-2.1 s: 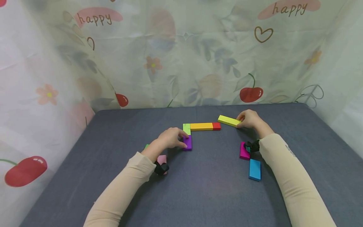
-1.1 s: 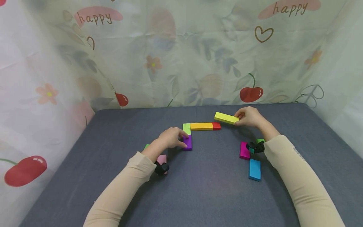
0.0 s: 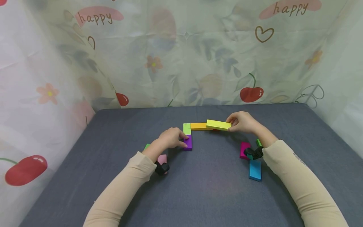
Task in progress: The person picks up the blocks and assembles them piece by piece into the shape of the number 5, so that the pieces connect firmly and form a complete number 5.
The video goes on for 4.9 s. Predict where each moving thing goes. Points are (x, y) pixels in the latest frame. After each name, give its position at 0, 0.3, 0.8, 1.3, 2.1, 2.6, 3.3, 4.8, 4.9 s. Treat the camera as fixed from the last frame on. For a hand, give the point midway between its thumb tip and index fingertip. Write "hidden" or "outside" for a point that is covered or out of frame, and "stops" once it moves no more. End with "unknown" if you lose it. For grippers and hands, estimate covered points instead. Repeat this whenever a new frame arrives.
long yellow block: (218, 125) (217, 127) (215, 130) (211, 135) (209, 140) (207, 143) (206, 144) hidden (204, 145)
right hand: (226, 126) (225, 128) (222, 130) (218, 134) (217, 139) (215, 141) (214, 143) unknown

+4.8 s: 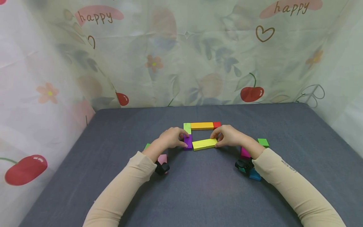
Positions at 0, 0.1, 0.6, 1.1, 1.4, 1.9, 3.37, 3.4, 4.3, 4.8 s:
small green square block: (263, 143) (263, 143) (263, 143) (263, 143) (263, 143) (263, 143) (261, 142) (261, 142) (251, 138) (241, 139)

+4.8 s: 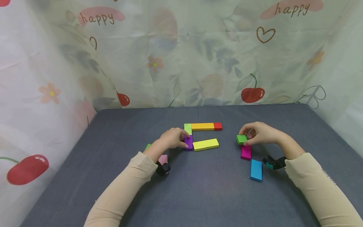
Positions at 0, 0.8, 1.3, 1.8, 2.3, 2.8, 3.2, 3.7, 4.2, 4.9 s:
small green square block: (242, 139) (231, 140) (227, 141) (225, 141) stops
right hand: (240, 140) (230, 141) (226, 141) (223, 141) (223, 142) (222, 143) (222, 143) (221, 142) (224, 140) (239, 141)

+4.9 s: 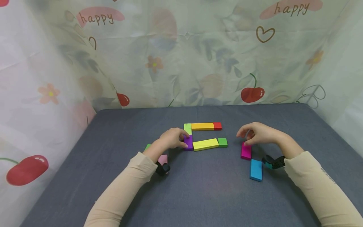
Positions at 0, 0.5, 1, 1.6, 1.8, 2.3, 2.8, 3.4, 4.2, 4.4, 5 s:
magenta block: (246, 151) (246, 151) (246, 151) (245, 150) (243, 150) (240, 150) (237, 151) (231, 153) (226, 157) stops
right hand: (238, 140) (243, 147) (244, 149) (243, 148) (242, 147) (239, 147) (235, 148) (230, 150) (224, 154) stops

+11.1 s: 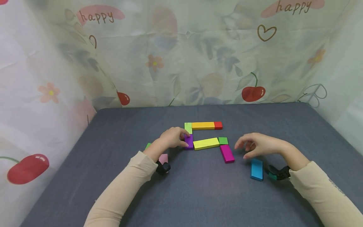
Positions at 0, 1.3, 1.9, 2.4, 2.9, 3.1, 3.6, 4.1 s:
blue block: (257, 170) (257, 169) (253, 168) (245, 167) (239, 169) (237, 170) (233, 171) (230, 172)
right hand: (237, 152) (254, 166) (250, 165) (242, 164) (236, 166) (234, 167) (231, 169) (229, 170)

